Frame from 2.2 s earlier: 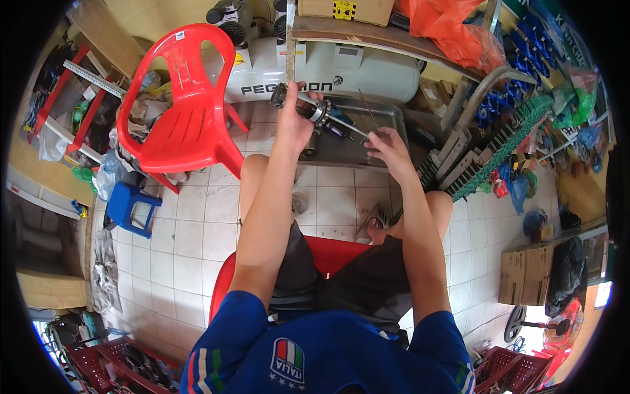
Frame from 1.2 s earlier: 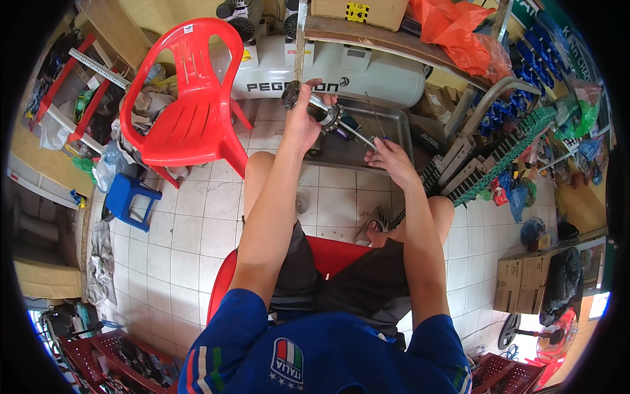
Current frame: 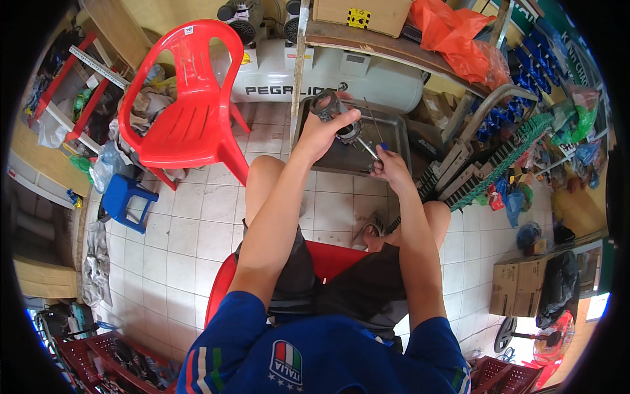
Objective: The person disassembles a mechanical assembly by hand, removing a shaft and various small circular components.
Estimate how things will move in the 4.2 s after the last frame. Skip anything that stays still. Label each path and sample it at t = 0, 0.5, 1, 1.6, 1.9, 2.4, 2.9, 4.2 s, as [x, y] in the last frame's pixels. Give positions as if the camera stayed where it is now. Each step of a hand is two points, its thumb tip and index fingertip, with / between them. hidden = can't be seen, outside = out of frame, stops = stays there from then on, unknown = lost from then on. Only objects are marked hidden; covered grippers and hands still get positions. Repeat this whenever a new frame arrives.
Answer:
metal housing assembly with long shaft: [340, 122] [370, 153] [334, 112] [313, 119] [312, 117] [321, 108] [318, 108] [363, 130]
left hand: [355, 115]/[349, 100] [400, 172]/[398, 133] [364, 109]/[348, 84] [298, 99]/[305, 99] [298, 104]/[303, 101] [313, 108]/[313, 100] [319, 103]/[314, 98] [396, 157]/[373, 113]
right hand: [377, 146]/[373, 156] [381, 139]/[365, 142] [382, 137]/[377, 147] [381, 134]/[377, 155] [377, 137]/[374, 145] [393, 130]/[389, 130] [392, 135]/[393, 125] [389, 135]/[373, 145]

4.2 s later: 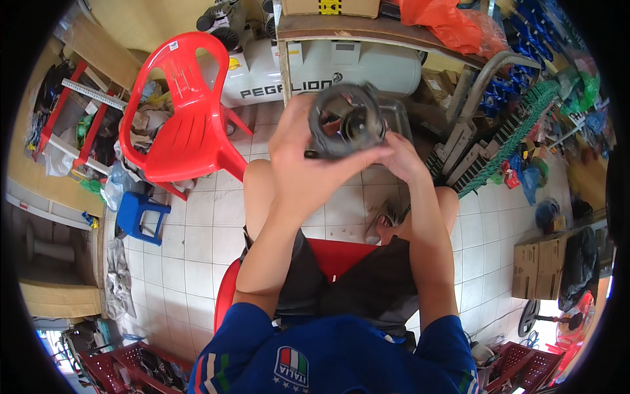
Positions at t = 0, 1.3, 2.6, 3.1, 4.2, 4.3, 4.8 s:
metal housing assembly with long shaft: [348, 121] [364, 169] [316, 105] [316, 105] [272, 126] [276, 127] [289, 134]
left hand: [377, 148]/[344, 103] [389, 189]/[383, 124] [347, 130]/[312, 93] [349, 128]/[323, 93] [269, 118]/[266, 121] [273, 120]/[269, 123] [286, 127]/[284, 129]
right hand: [382, 122]/[368, 134] [390, 117]/[378, 131] [389, 118]/[371, 124] [371, 130]/[362, 133] [396, 137]/[399, 137] [384, 140]/[388, 137] [358, 146]/[364, 134]

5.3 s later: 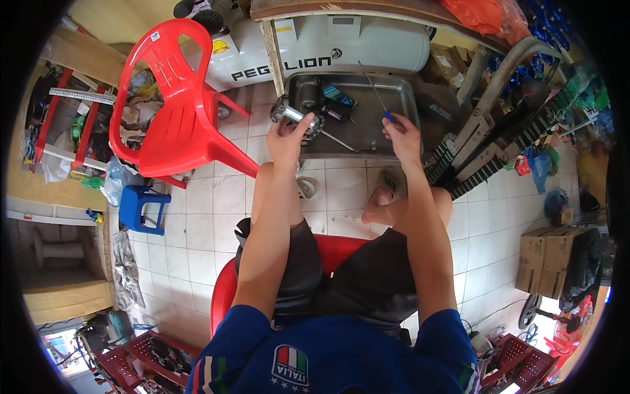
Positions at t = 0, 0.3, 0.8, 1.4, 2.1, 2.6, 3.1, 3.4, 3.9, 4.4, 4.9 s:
metal housing assembly with long shaft: [302, 120] [310, 119] [314, 116] [319, 110] [317, 111] [319, 111] [317, 110] [320, 113] [319, 114] [323, 120] [323, 118]
silver bolt: [372, 122] [379, 120] [382, 105] [406, 62] [359, 77] [338, 90] [333, 90] [339, 94] [338, 98] [345, 104] [346, 102]
left hand: [310, 118]/[295, 113] [325, 124]/[308, 109] [323, 130]/[314, 100] [330, 125]/[316, 95] [327, 124]/[313, 98] [329, 126]/[316, 99] [328, 125]/[314, 99] [332, 130]/[319, 102] stops
right hand: [384, 120]/[388, 117] [381, 114]/[380, 112] [375, 110]/[384, 98] [391, 73]/[416, 49] [360, 79]/[372, 67] [338, 92]/[347, 81] [346, 90]/[342, 79] [350, 94]/[348, 84] [350, 97]/[353, 96] [352, 91]/[360, 108] [357, 96]/[357, 111]

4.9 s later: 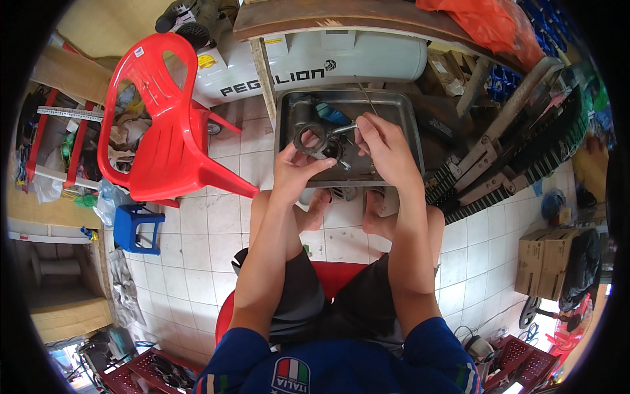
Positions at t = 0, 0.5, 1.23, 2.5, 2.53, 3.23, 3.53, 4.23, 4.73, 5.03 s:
silver bolt: [345, 128] [334, 123] [334, 131] [344, 125] [343, 125] [341, 129] [343, 128] [354, 132] [357, 137] [355, 132]
left hand: [331, 162]/[317, 128] [322, 159]/[309, 127] [323, 165]/[312, 130] [328, 162]/[317, 130] [328, 162]/[317, 129] [329, 163]/[316, 130] [329, 163]/[317, 130] [336, 166]/[324, 131] stops
right hand: [356, 122]/[357, 137] [349, 129]/[346, 114] [342, 125]/[352, 132] [355, 128]/[358, 103] [356, 129]/[358, 104] [349, 123]/[351, 108] [359, 132]/[359, 108] [364, 134]/[365, 105] [361, 124]/[359, 111] [364, 130]/[367, 105]

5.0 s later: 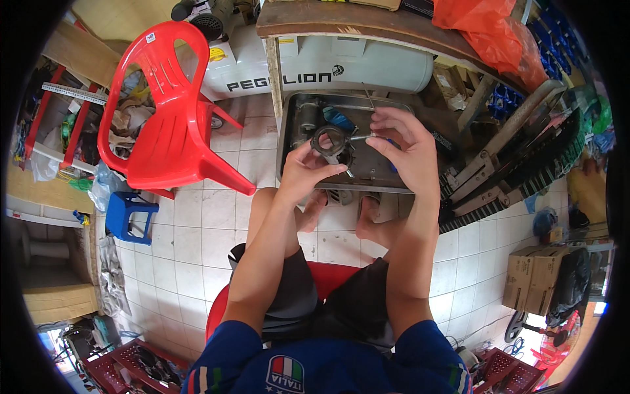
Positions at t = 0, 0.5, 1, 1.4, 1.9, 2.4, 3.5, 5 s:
metal housing assembly with long shaft: [333, 146] [329, 145] [329, 145] [328, 144] [326, 145] [328, 145] [323, 146] [292, 131]
silver bolt: [362, 137] [356, 135] [355, 135] [358, 132] [353, 133] [352, 135] [348, 133] hidden
left hand: [341, 168]/[332, 133] [339, 167]/[328, 134] [339, 166]/[328, 134] [338, 165]/[327, 132] [337, 167]/[326, 133] [338, 166]/[327, 132] [335, 167]/[325, 132] [305, 143]/[292, 121]
right hand: [372, 136]/[376, 112] [363, 128]/[362, 117] [365, 131]/[368, 114] [366, 134]/[369, 111] [362, 126]/[362, 112] [364, 134]/[366, 111] [357, 131]/[360, 112] [378, 160]/[379, 149]

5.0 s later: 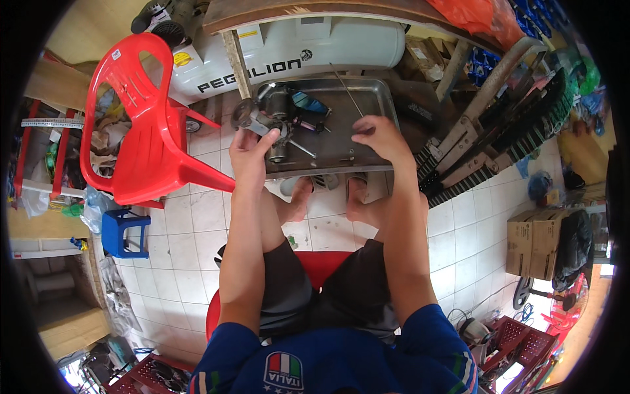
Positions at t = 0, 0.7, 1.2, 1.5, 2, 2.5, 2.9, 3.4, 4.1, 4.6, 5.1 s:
metal housing assembly with long shaft: [261, 123] [265, 125] [263, 126] [261, 125] [271, 121] [269, 118] [272, 118] [277, 114] [277, 114] [279, 114] [294, 115]
silver bolt: hidden hidden hidden hidden hidden hidden [248, 101] [252, 100] [249, 101] [253, 102] [266, 100]
silver bolt: [346, 160] [345, 146] [359, 119] [358, 114] [359, 114] [311, 123] [279, 137] [288, 126] [302, 124] [292, 124] [299, 124]
left hand: [275, 133]/[260, 113] [282, 133]/[264, 112] [283, 133]/[262, 114] [283, 131]/[260, 115] [289, 133]/[269, 113] [294, 125]/[271, 118] [297, 125]/[274, 119] [303, 126]/[280, 120] [300, 127]/[279, 120] [299, 127]/[282, 121] [309, 131]/[292, 121]
right hand: [355, 140]/[356, 128] [349, 152]/[349, 145] [372, 114]/[358, 116] [367, 118]/[358, 113] [366, 119]/[360, 111] [330, 128]/[326, 115] [303, 143]/[297, 129] [312, 129]/[311, 115] [326, 124]/[319, 109] [315, 130]/[311, 116] [312, 129]/[312, 111]

